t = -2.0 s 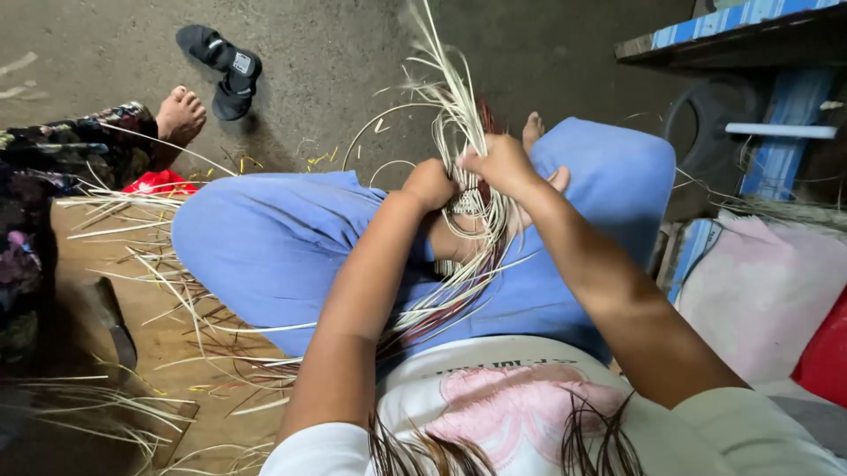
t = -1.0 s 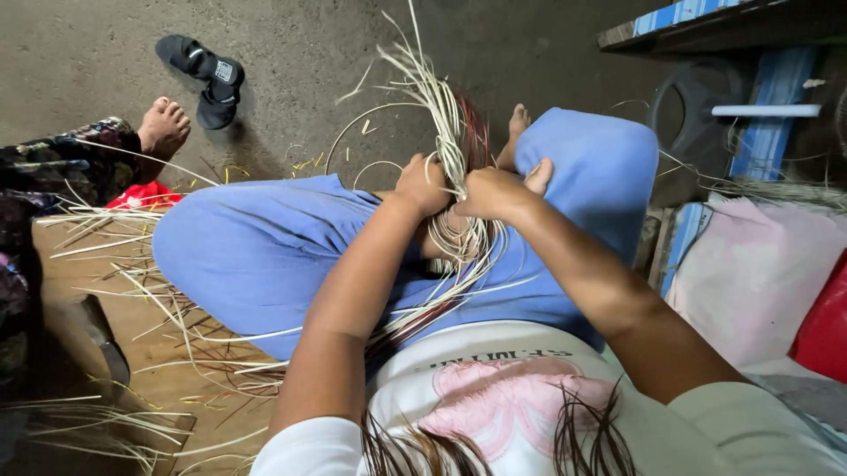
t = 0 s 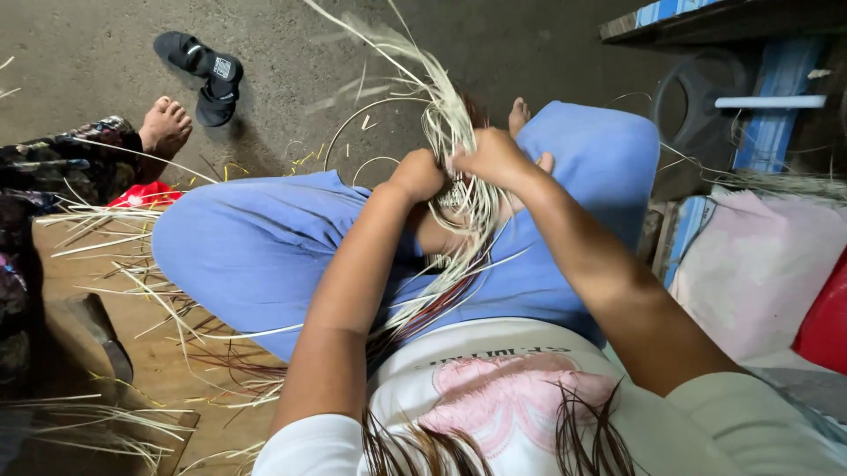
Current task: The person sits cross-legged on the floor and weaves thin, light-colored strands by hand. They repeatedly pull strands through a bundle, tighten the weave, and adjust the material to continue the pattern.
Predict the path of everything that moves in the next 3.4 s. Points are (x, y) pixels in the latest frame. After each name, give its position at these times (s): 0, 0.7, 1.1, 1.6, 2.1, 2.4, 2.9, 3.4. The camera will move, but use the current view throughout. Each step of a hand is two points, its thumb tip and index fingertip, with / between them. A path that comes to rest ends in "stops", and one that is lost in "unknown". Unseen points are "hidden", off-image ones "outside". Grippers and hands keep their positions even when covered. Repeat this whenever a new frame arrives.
woven bundle of cream and dark red strands: (461, 198) (462, 205) (463, 199) (461, 199) (465, 193) (459, 196) (466, 184) (451, 173)
left hand: (445, 171)/(440, 172) (445, 173)/(446, 174) (459, 176)/(450, 173) (456, 171)/(446, 173) (445, 173)/(446, 172) (454, 174)/(446, 169) (459, 107)/(472, 92) (458, 51)/(462, 29)
right hand: (451, 157)/(462, 160) (449, 202)/(475, 196) (453, 154)/(456, 162) (446, 184)/(473, 191) (469, 99)/(468, 121) (457, 161)/(470, 164) (455, 131)/(446, 143) (571, 177)/(478, 217)

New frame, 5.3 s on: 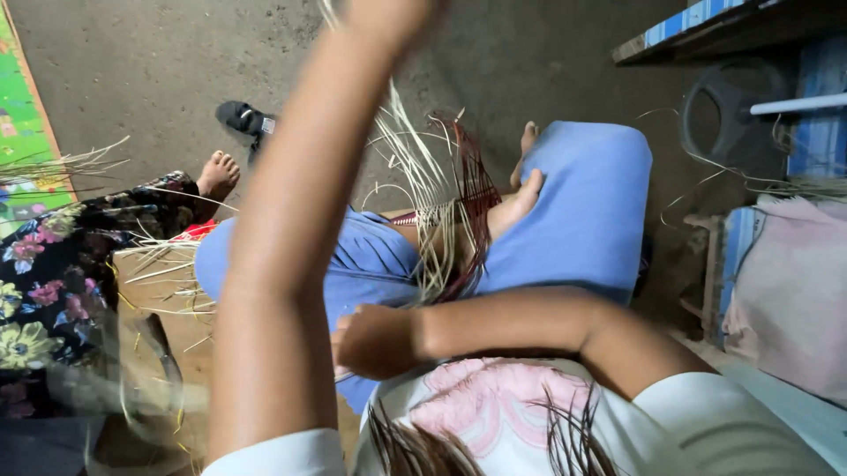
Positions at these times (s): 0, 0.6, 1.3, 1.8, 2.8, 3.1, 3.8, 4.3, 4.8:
left hand: (469, 15)/(472, 9) (458, 220)/(460, 218) (449, 195)/(439, 185) (455, 202)/(452, 198) (454, 197)/(452, 192) stops
right hand: (343, 355)/(351, 357) (462, 200)/(463, 191) (454, 205)/(459, 210) (451, 122)/(448, 139) (461, 177)/(464, 175) (461, 184)/(454, 178) (458, 192)/(455, 187) (458, 181)/(459, 181) (456, 184)/(454, 183)

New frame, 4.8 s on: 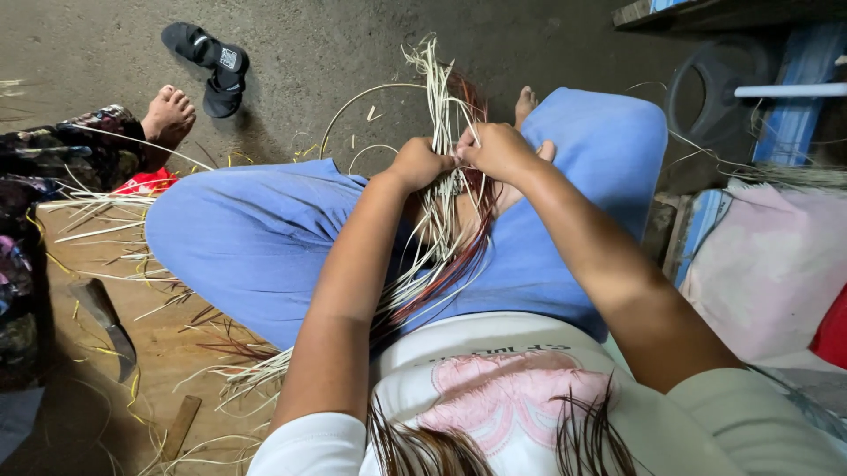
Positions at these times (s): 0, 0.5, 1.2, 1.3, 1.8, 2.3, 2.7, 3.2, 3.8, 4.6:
right hand: (462, 153)/(460, 151) (464, 149)/(462, 147) (466, 149)/(466, 147) (466, 165)/(462, 163) (455, 190)/(460, 194) (460, 148)/(461, 150) (466, 149)/(472, 150) (451, 162)/(463, 148) (469, 147)/(466, 153) (463, 151)/(471, 147)

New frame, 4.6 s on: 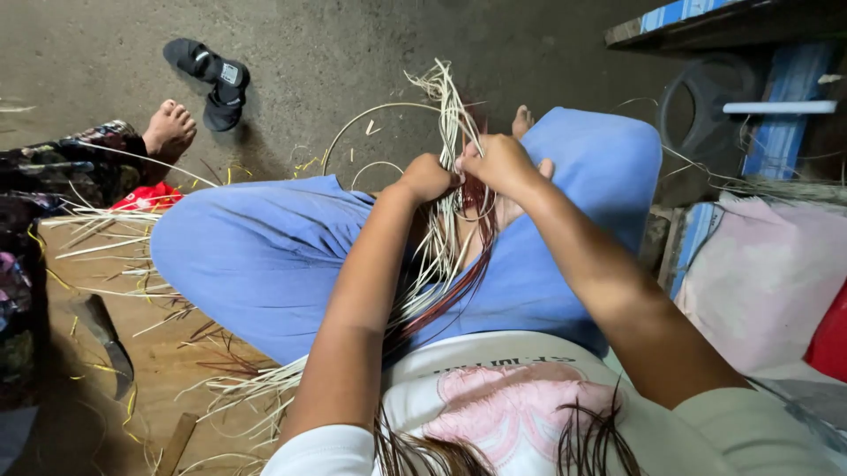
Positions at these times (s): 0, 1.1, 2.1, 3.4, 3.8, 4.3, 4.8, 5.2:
right hand: (460, 165)/(467, 161) (459, 199)/(485, 195) (467, 145)/(465, 154) (466, 177)/(481, 179) (475, 169)/(472, 175) (465, 167)/(477, 158) (468, 169)/(474, 158) (477, 190)/(488, 179)

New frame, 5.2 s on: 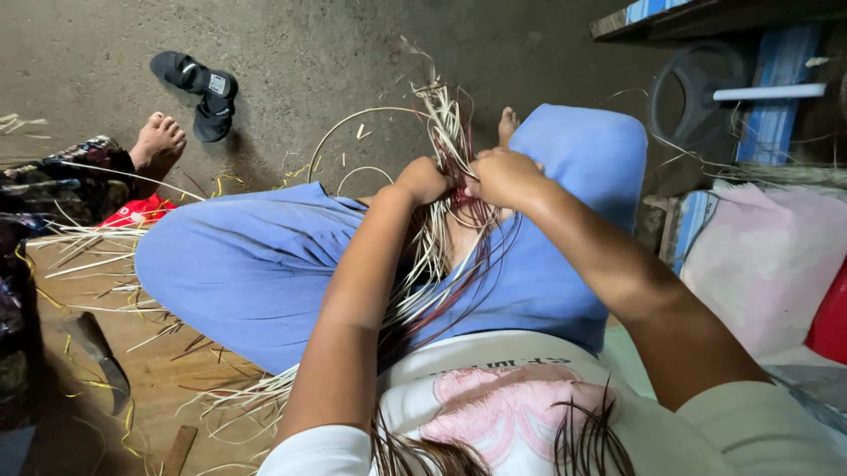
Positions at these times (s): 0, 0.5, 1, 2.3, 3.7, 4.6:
left hand: (457, 180)/(447, 180) (456, 177)/(449, 173) (457, 179)/(445, 174) (460, 185)/(447, 180) (462, 181)/(449, 178) (474, 163)/(462, 159)
right hand: (467, 193)/(477, 181) (466, 86)/(485, 82) (459, 165)/(464, 158) (465, 121)/(469, 120) (464, 181)/(481, 189) (470, 177)/(464, 170)

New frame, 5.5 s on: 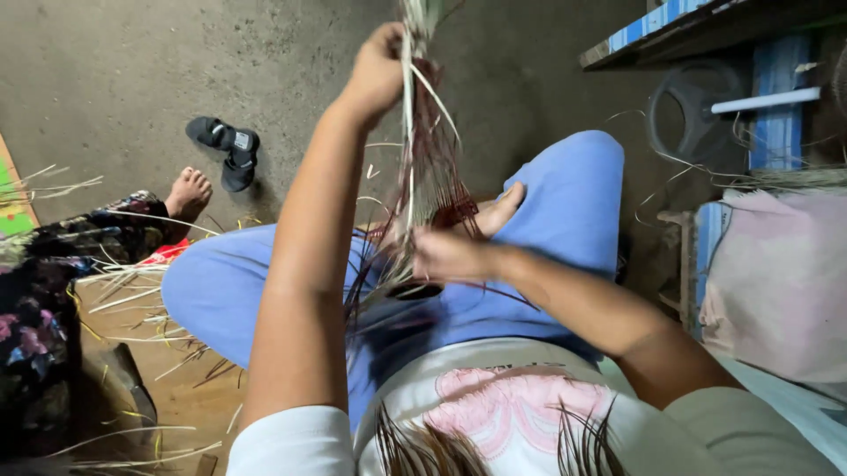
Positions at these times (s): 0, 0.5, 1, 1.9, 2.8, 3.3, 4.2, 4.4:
woven bundle of cream and dark red strands: (426, 212) (429, 218) (431, 218) (427, 227) (436, 229) (435, 217) (436, 220) (438, 223)
left hand: (431, 71)/(421, 40) (399, 46)/(398, 34) (419, 65)/(427, 52) (411, 194)/(376, 194) (448, 207)/(435, 203) (440, 220)/(444, 203) (448, 204)/(435, 205) (449, 206)/(440, 204)
right hand: (408, 268)/(417, 267) (354, 357)/(331, 299) (347, 395)/(313, 326) (448, 207)/(456, 201) (457, 203)/(450, 199) (427, 119)/(425, 130) (444, 187)/(449, 177) (452, 208)/(464, 194)

